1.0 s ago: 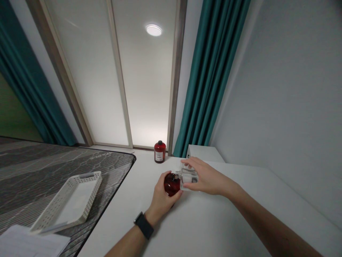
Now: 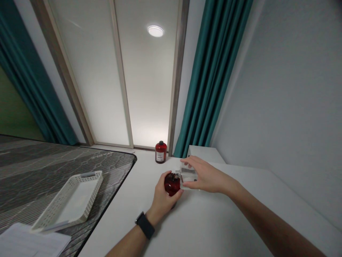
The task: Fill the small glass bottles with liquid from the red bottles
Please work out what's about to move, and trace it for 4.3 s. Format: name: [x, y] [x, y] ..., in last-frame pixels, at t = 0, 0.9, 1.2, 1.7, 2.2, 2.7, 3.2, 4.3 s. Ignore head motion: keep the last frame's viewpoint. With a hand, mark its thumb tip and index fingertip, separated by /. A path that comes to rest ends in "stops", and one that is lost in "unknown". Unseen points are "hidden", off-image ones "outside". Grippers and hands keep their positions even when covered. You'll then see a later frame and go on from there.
right hand: [185, 185]/[178, 163] [182, 183]/[176, 162] [182, 183]/[176, 162] [181, 183]/[175, 162] [181, 183]/[174, 162] [180, 182]/[173, 162] [178, 182]/[172, 161] [184, 185]/[177, 163]

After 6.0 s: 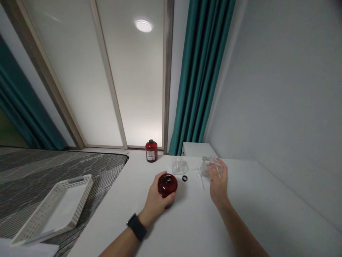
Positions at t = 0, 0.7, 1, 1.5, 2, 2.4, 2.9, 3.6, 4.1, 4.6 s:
small clear square glass bottle: [210, 168] [192, 171] [182, 160] [171, 159] [173, 158] [170, 157] [171, 159] [172, 163] stops
left hand: [172, 193]/[167, 174] [157, 180]/[164, 168] [151, 172]/[157, 167] [155, 158]/[160, 156] [169, 153]/[173, 152] [166, 155]/[168, 153] [168, 160]/[168, 153] [166, 169]/[169, 154] [167, 170]/[170, 150] [167, 171]/[171, 151]
right hand: [214, 166]/[216, 159] [193, 171]/[199, 165] [179, 163]/[187, 154] [170, 164]/[175, 153] [172, 165]/[178, 153] [171, 167]/[173, 148] [175, 162]/[173, 149] [175, 172]/[174, 156] [175, 172]/[174, 157] [175, 171]/[172, 154]

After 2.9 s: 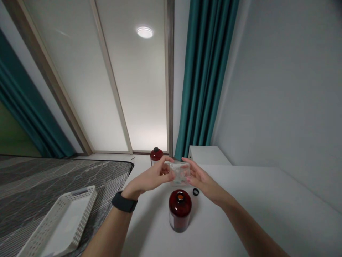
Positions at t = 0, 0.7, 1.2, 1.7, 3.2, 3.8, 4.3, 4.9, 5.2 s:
left hand: [177, 175]/[175, 165] [175, 186]/[177, 166] [176, 188]/[179, 162] stops
right hand: [185, 178]/[181, 160] [186, 189]/[183, 168] [186, 189]/[183, 169] [186, 188]/[181, 166] stops

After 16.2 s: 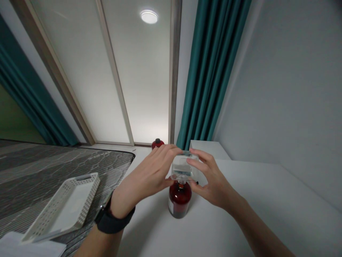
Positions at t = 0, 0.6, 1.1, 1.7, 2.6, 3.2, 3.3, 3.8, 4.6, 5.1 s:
left hand: [174, 173]/[184, 157] [174, 172]/[185, 158] [173, 171]/[184, 157] [176, 168]/[184, 157] [176, 169]/[183, 158] [172, 169]/[184, 159] [172, 169]/[183, 158] [170, 170]/[184, 159] [176, 173]/[184, 145] [178, 176]/[184, 147]
right hand: [194, 176]/[186, 161] [194, 175]/[185, 163] [194, 175]/[186, 164] [194, 175]/[186, 166] [196, 174]/[185, 169] [195, 176]/[185, 171] [195, 175]/[186, 171] [195, 175]/[186, 172] [193, 174]/[191, 153] [192, 162]/[190, 153]

